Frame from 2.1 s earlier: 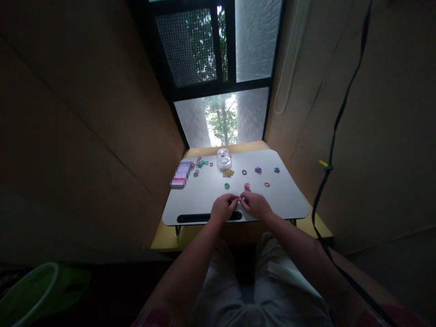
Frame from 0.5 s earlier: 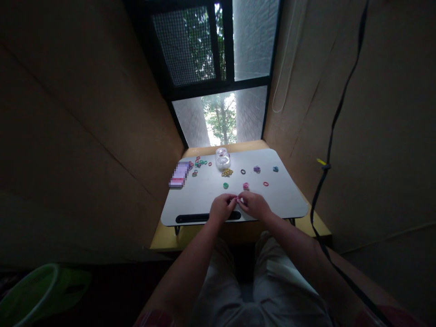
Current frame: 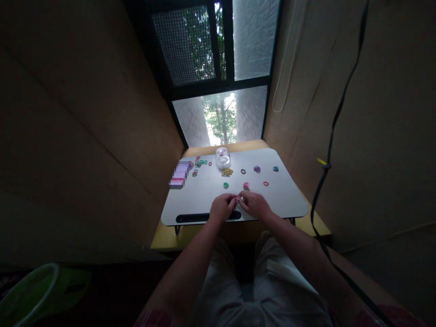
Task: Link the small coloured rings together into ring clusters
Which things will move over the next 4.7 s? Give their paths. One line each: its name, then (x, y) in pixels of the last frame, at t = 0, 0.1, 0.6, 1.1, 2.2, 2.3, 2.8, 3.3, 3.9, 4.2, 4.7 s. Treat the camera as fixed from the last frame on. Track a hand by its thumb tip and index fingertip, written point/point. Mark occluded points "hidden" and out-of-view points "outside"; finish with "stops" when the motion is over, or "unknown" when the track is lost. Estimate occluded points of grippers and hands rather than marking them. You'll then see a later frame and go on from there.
pink ring: (238, 197) (238, 198) (238, 197) (238, 198) (239, 198) (238, 197) (238, 197) (238, 198) (246, 185) stops
right hand: (240, 199)/(240, 200) (240, 199)/(241, 201) (241, 198)/(241, 201) (240, 199)/(240, 199) (241, 200)/(240, 199) (242, 200)/(241, 200) (241, 199)/(240, 197) (241, 199)/(239, 198) (245, 183)/(246, 187) (246, 183)/(249, 187) (251, 185)/(252, 185)

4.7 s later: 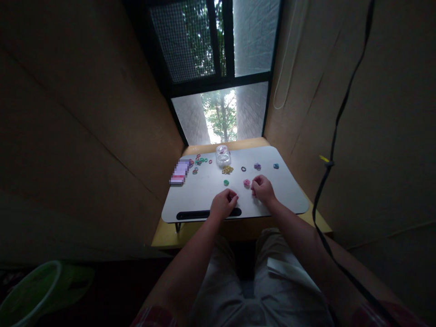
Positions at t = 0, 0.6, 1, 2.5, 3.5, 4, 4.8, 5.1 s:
left hand: (237, 197)/(235, 197) (236, 197)/(235, 198) (233, 195)/(232, 194) (203, 178)/(195, 168) (200, 177)/(199, 170) (198, 178)/(200, 174) (198, 175)/(197, 175) (198, 173)/(198, 179)
right hand: (252, 182)/(253, 183) (247, 193)/(250, 199) stops

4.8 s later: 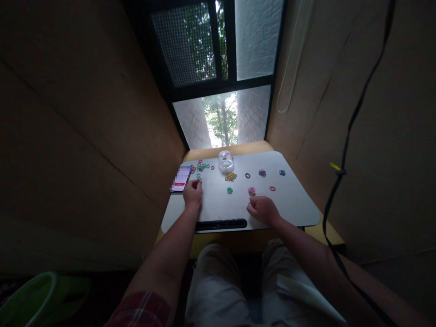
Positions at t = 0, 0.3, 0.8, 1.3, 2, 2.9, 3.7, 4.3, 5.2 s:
pink ring: (200, 183) (200, 183) (201, 184) (202, 185) (204, 186) (211, 187) (242, 205) stops
green ring: (200, 181) (200, 181) (200, 182) (202, 183) hidden hidden hidden (240, 203) (239, 203)
left hand: (200, 182)/(199, 182) (201, 181)/(200, 186) (200, 181)/(201, 185) (202, 183)/(201, 183) (205, 186)/(204, 188) (213, 189)/(213, 189) (242, 205)/(243, 203) (240, 202)/(238, 201) (237, 199)/(235, 198)

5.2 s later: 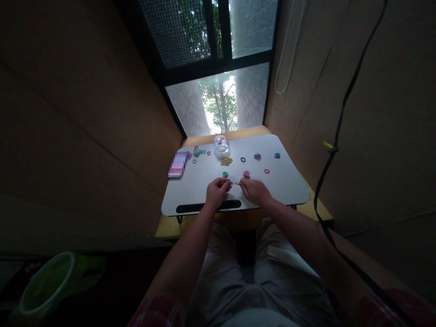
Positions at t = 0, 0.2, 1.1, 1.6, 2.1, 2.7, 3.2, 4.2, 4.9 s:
green ring: (232, 183) (231, 183) (230, 184) (234, 186) (232, 185) (223, 180) (221, 177) (203, 166) (203, 166)
left hand: (230, 182)/(229, 181) (230, 181)/(228, 181) (229, 182)/(228, 182) (234, 186)/(234, 186) (232, 183)/(231, 183) (221, 178)/(219, 178) (219, 178)/(217, 177) (210, 177)/(210, 170) (236, 187)/(235, 187)

